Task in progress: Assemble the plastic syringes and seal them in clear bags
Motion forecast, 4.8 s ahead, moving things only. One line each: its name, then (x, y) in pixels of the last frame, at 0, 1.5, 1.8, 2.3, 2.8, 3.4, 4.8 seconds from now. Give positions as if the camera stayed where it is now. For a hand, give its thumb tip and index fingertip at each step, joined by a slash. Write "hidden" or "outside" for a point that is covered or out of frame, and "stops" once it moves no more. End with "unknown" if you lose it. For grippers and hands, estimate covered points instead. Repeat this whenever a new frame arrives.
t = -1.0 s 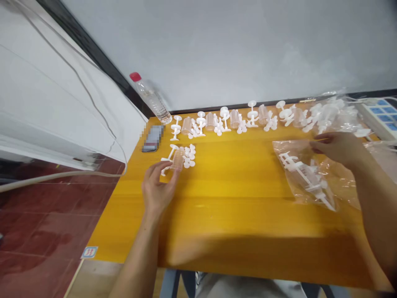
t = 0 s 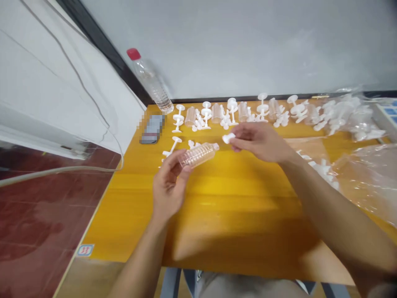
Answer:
clear syringe barrel: (198, 155) (245, 176) (245, 176) (247, 178) (249, 182) (250, 188) (257, 187)
white syringe nozzle: (228, 138) (267, 175) (268, 177) (269, 178) (268, 182) (268, 184) (279, 183)
white syringe plunger: (171, 151) (171, 151) (171, 151) (171, 151) (171, 151) (171, 151) (238, 194)
left hand: (188, 165)/(185, 153) (237, 185)/(233, 172) (235, 175)/(232, 170) (237, 188)/(237, 178) (242, 193)/(248, 190) (237, 197)/(242, 180) (238, 204)/(232, 183)
right hand: (229, 142)/(229, 140) (274, 178)/(270, 189) (275, 178)/(268, 186) (273, 179)/(272, 191) (269, 169)/(278, 196) (267, 168)/(274, 193) (277, 167)/(284, 189)

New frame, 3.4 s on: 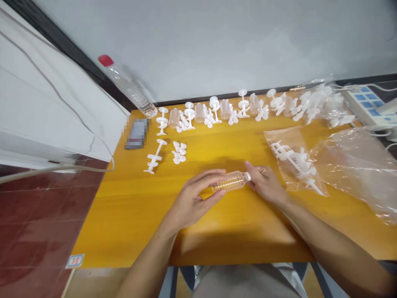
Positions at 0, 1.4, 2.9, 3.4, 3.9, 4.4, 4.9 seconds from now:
clear syringe barrel: (228, 181) (234, 180) (228, 170) (229, 171) (205, 173) (186, 205) (199, 213)
white syringe nozzle: (247, 176) (255, 174) (252, 164) (251, 164) (231, 163) (210, 197) hidden
white syringe plunger: (155, 156) (208, 187) (209, 176) (209, 177) (182, 188) (160, 217) (176, 223)
clear zip bag: hidden hidden hidden (345, 168) (264, 204) (257, 203) (241, 200)
left hand: (217, 192)/(220, 174) (214, 197)/(211, 179) (221, 181)/(215, 167) (221, 181)/(216, 167) (190, 186)/(187, 171) (176, 217)/(173, 203) (191, 228)/(188, 206)
right hand: (245, 161)/(254, 185) (252, 159)/(262, 179) (341, 165)/(361, 162) (336, 164)/(347, 162) (277, 191)/(272, 193) (222, 213)/(222, 199) (221, 217)/(210, 210)

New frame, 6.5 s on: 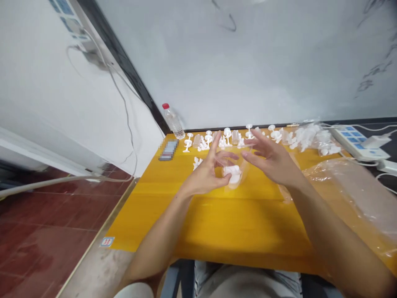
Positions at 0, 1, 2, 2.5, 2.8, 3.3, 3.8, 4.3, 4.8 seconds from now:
clear syringe barrel: (233, 175) (229, 162) (239, 158) (236, 159) (237, 163) (235, 161) (235, 159) stops
clear zip bag: (234, 170) (235, 159) (243, 152) (240, 153) (243, 157) (238, 155) stops
bunch of small white tips: (197, 163) (197, 163) (197, 163) (203, 159) (203, 159) (204, 158) (204, 158) (244, 171) (245, 169)
left hand: (235, 177)/(222, 134) (197, 170)/(196, 171) (203, 144)/(204, 144) (204, 160)/(203, 158) (224, 145)/(228, 139) (195, 162)/(194, 161) (201, 148)/(206, 140) (200, 158)/(199, 159) (198, 147)/(199, 144)
right hand: (244, 156)/(246, 138) (244, 132)/(242, 139) (250, 128)/(242, 132) (246, 130)/(238, 134) (247, 132)/(237, 134) (247, 130)/(239, 134) (245, 131)/(236, 134) (245, 131)/(237, 134) (250, 129)/(242, 133)

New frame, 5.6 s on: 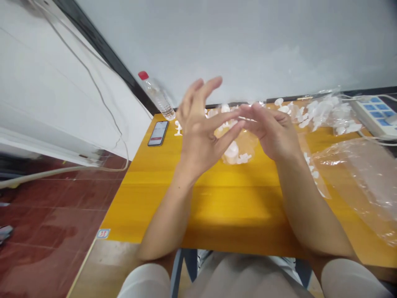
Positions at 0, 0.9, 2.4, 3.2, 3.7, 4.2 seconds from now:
clear syringe barrel: (231, 151) (239, 149) (236, 189) (224, 188) (223, 182) hidden
white syringe plunger: hidden hidden (237, 166) (229, 171) (226, 166) hidden
clear zip bag: (238, 145) (248, 141) (241, 177) (228, 182) (229, 174) (255, 147)
bunch of small white tips: (243, 158) (247, 157) (246, 203) (232, 204) (233, 197) hidden
left hand: (234, 120)/(232, 113) (230, 119)/(229, 113) (237, 147)/(233, 140) (222, 153)/(218, 148) (215, 150)/(211, 145) (263, 172)/(264, 154)
right hand: (254, 102)/(244, 112) (259, 101)/(248, 109) (253, 141)/(248, 134) (242, 154)/(244, 147) (251, 146)/(254, 139) (249, 167)/(243, 144)

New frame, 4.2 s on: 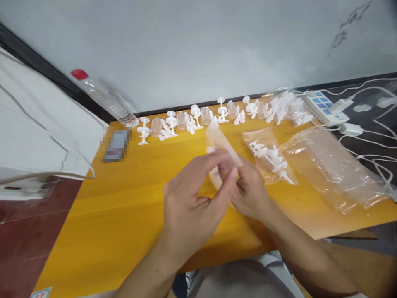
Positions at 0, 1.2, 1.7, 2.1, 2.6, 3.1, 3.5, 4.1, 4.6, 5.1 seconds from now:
clear zip bag: (221, 149) (260, 162) (259, 158) stops
clear syringe barrel: (262, 110) (262, 110) (262, 110) (262, 110) (262, 110) (262, 110) (262, 105) (193, 133) (197, 160) (197, 166)
white syringe nozzle: hidden hidden hidden hidden hidden hidden hidden (251, 89) (214, 156) (213, 162)
left hand: (231, 177)/(228, 157) (245, 142)/(238, 133) (246, 142)/(239, 132) (236, 149)/(229, 140) (244, 117)/(241, 111) (258, 116)/(258, 107) (260, 106)/(262, 107) (188, 135)/(186, 130) (184, 160)/(187, 162) (186, 161)/(189, 168)
right hand: (218, 172)/(210, 148) (324, 162)/(331, 158) (347, 167)/(348, 157) (355, 154)/(355, 145) (292, 102)/(291, 98) (256, 98)/(265, 99) (258, 95)/(263, 100) (250, 92)/(251, 94) (217, 155)/(217, 156) (217, 163)/(217, 165)

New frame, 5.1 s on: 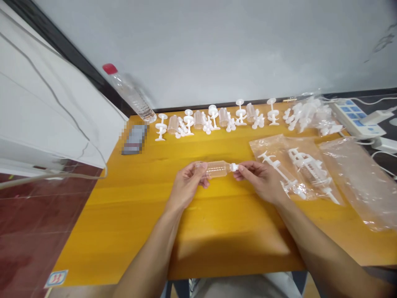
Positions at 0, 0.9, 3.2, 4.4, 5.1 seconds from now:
clear syringe barrel: (216, 169) (218, 174) (310, 164) (239, 193) (243, 192)
white syringe nozzle: (234, 167) (240, 173) hidden hidden hidden
white syringe plunger: (273, 112) (273, 112) (259, 115) (210, 204) (220, 202)
left hand: (207, 164)/(208, 170) (214, 177)/(213, 171) (245, 124)/(237, 128) (223, 218)/(216, 188) (236, 214)/(229, 189)
right hand: (239, 169)/(237, 170) (243, 171)/(247, 180) (336, 156)/(322, 185) (261, 179)/(265, 204) (262, 180)/(273, 199)

